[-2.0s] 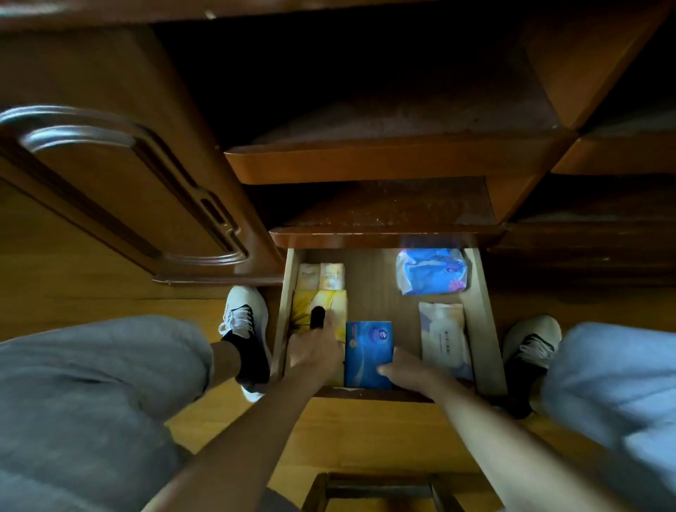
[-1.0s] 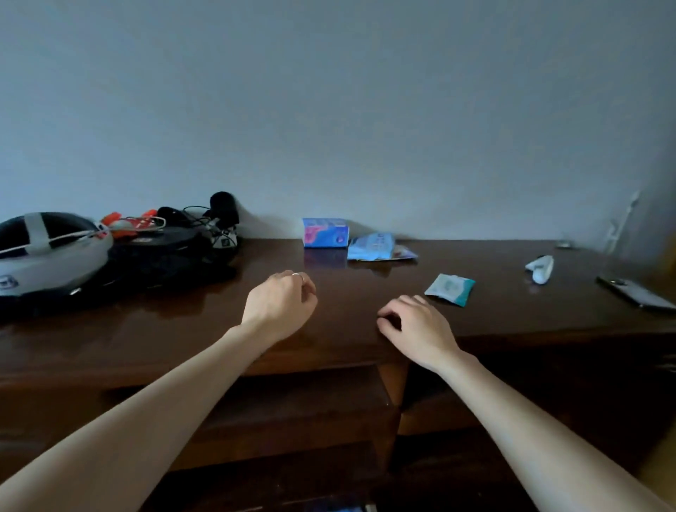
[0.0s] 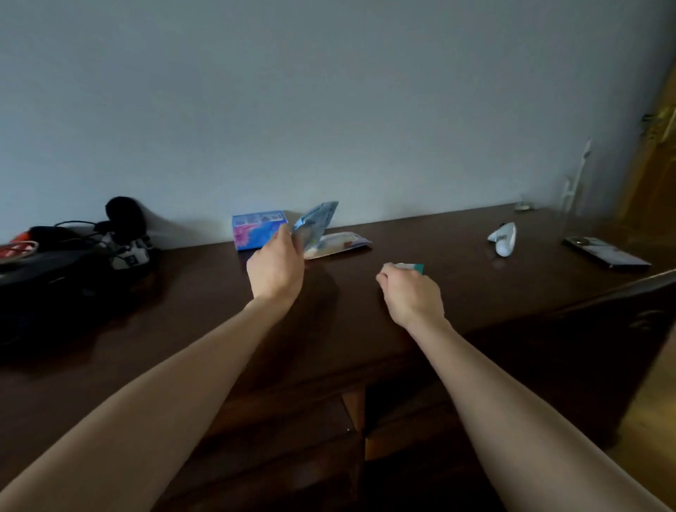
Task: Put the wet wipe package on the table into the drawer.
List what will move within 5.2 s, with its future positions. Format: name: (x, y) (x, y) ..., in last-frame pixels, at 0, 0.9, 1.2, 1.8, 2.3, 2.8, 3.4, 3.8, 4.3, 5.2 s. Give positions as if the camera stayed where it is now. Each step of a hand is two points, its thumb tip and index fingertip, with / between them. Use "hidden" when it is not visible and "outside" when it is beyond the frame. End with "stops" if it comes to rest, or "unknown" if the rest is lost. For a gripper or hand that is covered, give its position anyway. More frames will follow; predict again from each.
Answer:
light blue wet wipe package: (315, 224) outside outside outside outside outside outside outside outside outside
small white and teal packet: (408, 269) outside outside outside outside outside outside outside outside outside
left hand: (294, 231)/(289, 242) outside outside outside outside outside outside outside outside outside
right hand: (380, 271)/(386, 277) outside outside outside outside outside outside outside outside outside

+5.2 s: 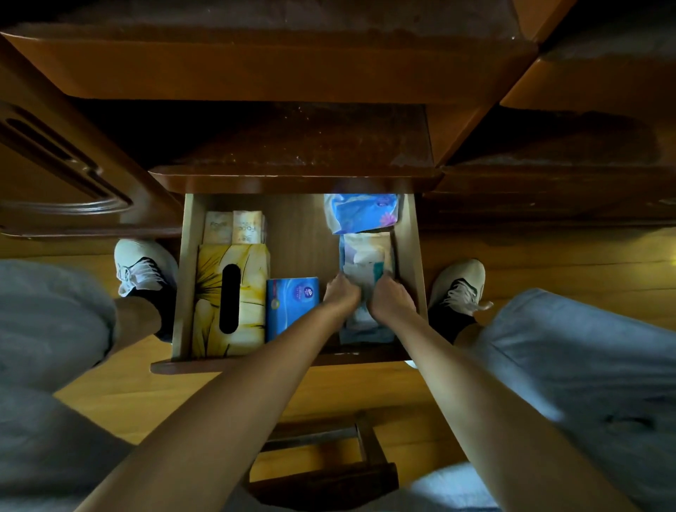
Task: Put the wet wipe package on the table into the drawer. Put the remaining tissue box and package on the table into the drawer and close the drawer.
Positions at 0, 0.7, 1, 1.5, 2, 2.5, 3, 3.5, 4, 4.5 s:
light blue wet wipe package: (361, 301) (356, 299) (351, 293) (358, 289) (356, 289) (356, 288) (386, 424) stops
small white and teal packet: (367, 290) (370, 295) (367, 296) (372, 294) (373, 289) (373, 291) (402, 368) stops
beige and lavender wipe pack: (368, 272) (371, 274) (370, 272) (361, 281) (364, 295) (367, 302) (399, 434) stops
left hand: (356, 282)/(353, 281) (347, 289)/(348, 297) (360, 280)/(367, 288) (345, 274)/(355, 275) (350, 277)/(359, 282) (346, 282)/(354, 288) (358, 24)/(406, 12) outside outside outside
right hand: (372, 295)/(385, 277) (379, 306)/(382, 280) (375, 282)/(377, 261) (385, 266)/(376, 250) (376, 260)/(372, 248) (387, 267)/(377, 251) (523, 104)/(495, 100) outside outside outside

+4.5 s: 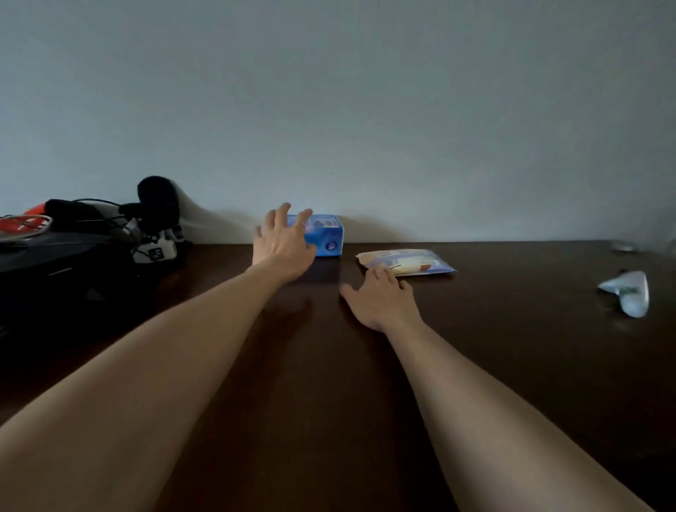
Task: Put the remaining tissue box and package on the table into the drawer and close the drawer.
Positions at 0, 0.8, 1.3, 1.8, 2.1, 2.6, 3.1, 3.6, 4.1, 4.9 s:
beige and lavender wipe pack: (406, 262) (406, 262) (406, 262) (406, 262) (406, 262) (405, 261) (392, 286) outside outside outside
blue tissue box with pink flower: (317, 235) (318, 240) (313, 243) (287, 262) (281, 257) (301, 299) (293, 298) outside outside outside
left hand: (309, 247)/(306, 211) (337, 230)/(316, 205) (348, 249)/(330, 220) (278, 183)/(249, 189) (298, 225)/(276, 226) (342, 277)/(314, 242) (315, 349)/(233, 272) unknown
right hand: (343, 285)/(370, 268) (346, 281)/(366, 281) (347, 280)/(369, 270) (350, 281)/(370, 276) (351, 279)/(369, 281) (365, 281)/(367, 262) (433, 298)/(429, 272) outside outside outside

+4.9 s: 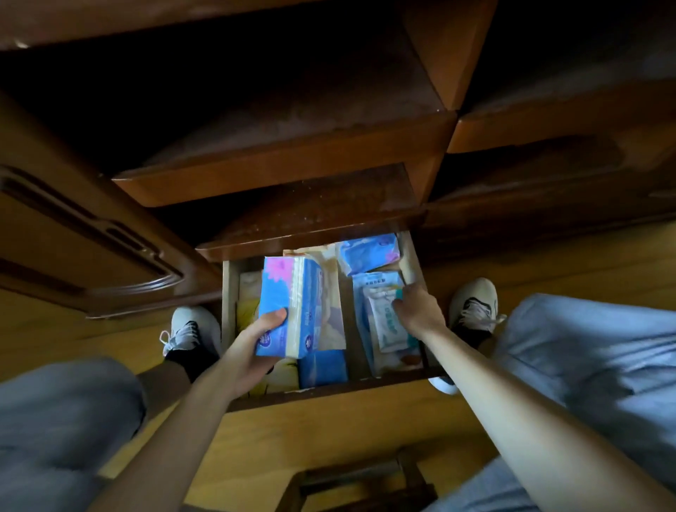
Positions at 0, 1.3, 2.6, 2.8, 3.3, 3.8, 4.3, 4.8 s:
small white and teal packet: (389, 317) (454, 287) (391, 319) (391, 320) (392, 322) (378, 319) stops
beige and lavender wipe pack: (325, 298) (408, 330) (368, 325) stops
blue tissue box with pink flower: (289, 306) (388, 314) (322, 300) (326, 294) (318, 297) (286, 297) (303, 288) (297, 288)
left hand: (295, 319)/(303, 309) (392, 322)/(395, 330) (339, 306)/(340, 306) (352, 298)/(343, 301) (339, 303)/(332, 308) (326, 302)/(293, 299) (274, 321)/(269, 306) (278, 324)/(271, 314)
right hand: (396, 301)/(403, 298) (440, 285)/(450, 282) (402, 309)/(412, 273) (400, 313)/(407, 282) (400, 327)/(403, 314) (323, 273)/(326, 280) (312, 282)/(338, 274) (314, 289)/(331, 291)

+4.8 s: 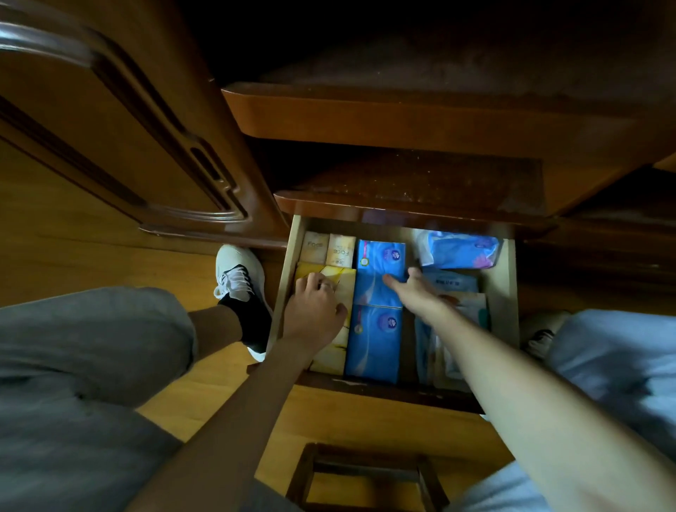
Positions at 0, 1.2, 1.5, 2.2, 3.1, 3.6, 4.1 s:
soft blue plastic tissue pack: (457, 249) (457, 246) (454, 244) (460, 251) (476, 272) (476, 272) hidden
wooden drawer: (393, 311) (393, 311) (393, 311) (393, 311) (393, 311) (398, 294) (401, 256)
left hand: (341, 301)/(333, 287) (381, 312)/(386, 279) (377, 310)/(385, 278) (376, 307)/(384, 280) (364, 424)/(366, 359) (342, 353)/(353, 340) (359, 279)/(368, 213)
right hand: (384, 273)/(398, 278) (453, 251)/(437, 270) (458, 247)/(450, 252) (447, 274)/(472, 263) (406, 375)/(419, 352) (425, 366)/(421, 340) (433, 300)/(459, 214)

